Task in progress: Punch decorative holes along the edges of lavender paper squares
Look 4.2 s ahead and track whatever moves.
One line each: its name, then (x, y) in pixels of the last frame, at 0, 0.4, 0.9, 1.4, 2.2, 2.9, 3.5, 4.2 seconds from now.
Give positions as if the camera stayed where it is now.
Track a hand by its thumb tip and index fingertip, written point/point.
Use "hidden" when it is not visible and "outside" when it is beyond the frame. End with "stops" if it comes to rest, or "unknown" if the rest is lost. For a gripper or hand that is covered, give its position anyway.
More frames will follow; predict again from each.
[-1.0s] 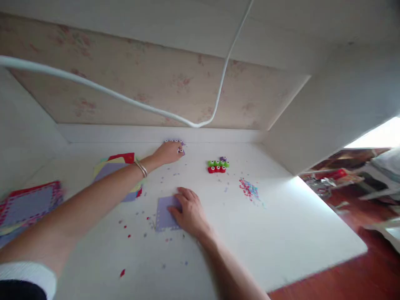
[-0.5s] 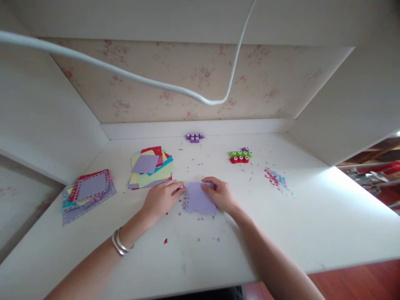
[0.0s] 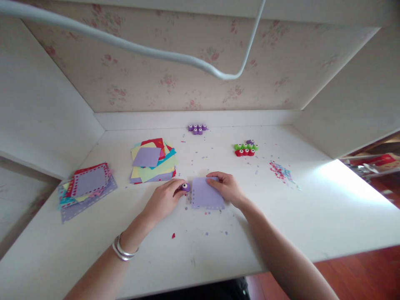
left hand: (185, 192)/(188, 186) (186, 192)/(187, 185) (187, 193)/(189, 185) (188, 194)/(191, 186) (191, 195)/(193, 187) (189, 192)/(194, 187) (189, 194)/(193, 189) (192, 186)/(194, 188)
right hand: (209, 180)/(206, 179) (208, 180)/(206, 179) (209, 182)/(206, 180) (209, 182)/(206, 180) (207, 184)/(205, 181) (203, 191)/(198, 186) stops

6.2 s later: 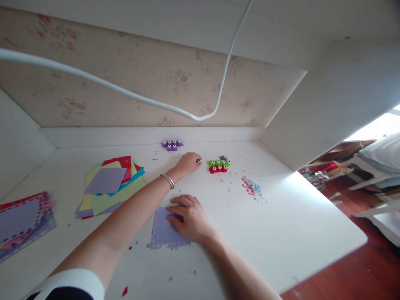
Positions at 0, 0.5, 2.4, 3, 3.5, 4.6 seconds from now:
lavender paper square: (170, 227) (172, 228) (171, 227) (170, 232) (170, 233) (172, 235)
purple craft punch: (199, 162) (219, 157) stops
purple craft punch: (174, 148) (174, 148) (155, 191) (144, 220) (149, 224) (151, 225)
left hand: (200, 163)/(202, 162) (222, 157)/(220, 155) (157, 189)/(158, 190) (140, 225)/(147, 216) (146, 229)/(151, 219) (146, 231)/(155, 221)

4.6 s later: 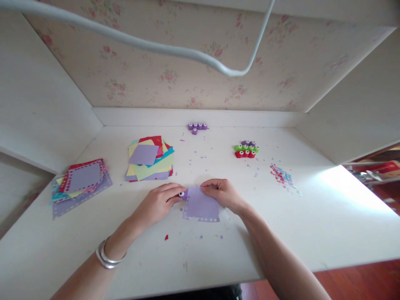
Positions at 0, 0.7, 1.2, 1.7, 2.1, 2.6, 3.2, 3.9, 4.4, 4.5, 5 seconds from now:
right hand: (203, 189)/(200, 190) (203, 190)/(200, 190) (203, 190)/(200, 190) (203, 191)/(200, 192) (201, 192)/(198, 191) (200, 198)/(195, 194) (196, 202)/(191, 197) (199, 200)/(196, 188) (199, 206)/(195, 192) stops

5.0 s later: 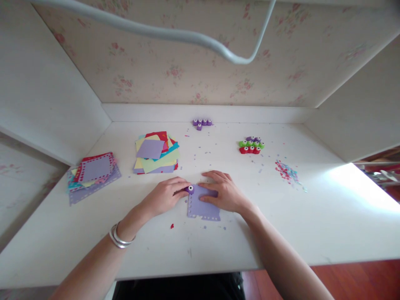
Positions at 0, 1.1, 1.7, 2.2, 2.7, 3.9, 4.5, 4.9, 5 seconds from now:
lavender paper square: (204, 203) hidden (204, 202) (204, 202) (206, 201) (207, 197) (207, 196) (209, 196) (210, 194)
purple craft punch: (190, 190) (191, 189) (191, 189) (191, 190) (179, 185) (249, 136) (247, 139) stops
purple craft punch: (199, 127) (199, 127) (199, 127) (199, 127) (199, 127) (199, 127) (199, 130) (199, 132) (199, 136)
left hand: (188, 193)/(194, 187) (189, 194)/(194, 186) (193, 186)/(191, 192) (195, 187)/(190, 192) (182, 180)/(182, 185) (249, 138)/(250, 139) (203, 124)/(207, 125) (202, 131)/(199, 131) (202, 137)/(199, 136)

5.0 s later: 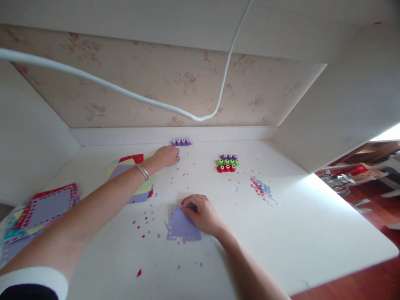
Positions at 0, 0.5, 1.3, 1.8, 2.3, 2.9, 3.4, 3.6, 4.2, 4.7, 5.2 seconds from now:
lavender paper square: (184, 224) (188, 219) (185, 228) (185, 231) (187, 232) (185, 234) (185, 233) stops
purple craft punch: (177, 157) (163, 202) (165, 214) (167, 216) stops
left hand: (178, 159)/(176, 158) (164, 205)/(167, 200) (163, 220)/(169, 211) (163, 221)/(170, 213) (164, 222)/(172, 215) (164, 222)/(171, 213) (165, 223)/(172, 213) (166, 225)/(172, 214) (166, 225)/(170, 212) (167, 223)/(170, 213) (167, 222)/(171, 212)
right hand: (186, 209)/(183, 209) (189, 201)/(186, 201) (183, 209)/(180, 209) (183, 210)/(181, 211) (184, 211)/(181, 211) (182, 213)/(180, 213) (182, 213)/(180, 213) (182, 214)/(179, 214) (181, 226)/(176, 215) (180, 229)/(176, 215) (179, 230)/(175, 214)

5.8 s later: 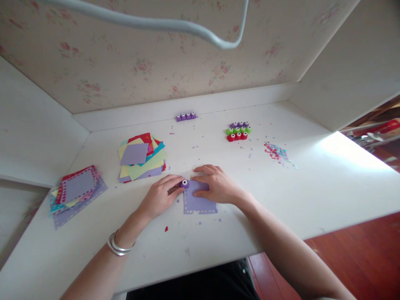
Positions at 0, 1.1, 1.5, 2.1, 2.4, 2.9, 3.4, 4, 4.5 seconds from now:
purple craft punch: (184, 184) (185, 186) (185, 185) (186, 186) (186, 186) (185, 186) (171, 180) (217, 127) (229, 124)
left hand: (183, 188)/(186, 180) (183, 190)/(187, 183) (183, 190)/(187, 183) (187, 183)/(190, 183) (188, 182)/(186, 185) (188, 183)/(185, 187) (175, 181)/(176, 178) (218, 129)/(222, 124) (227, 124)/(231, 123)

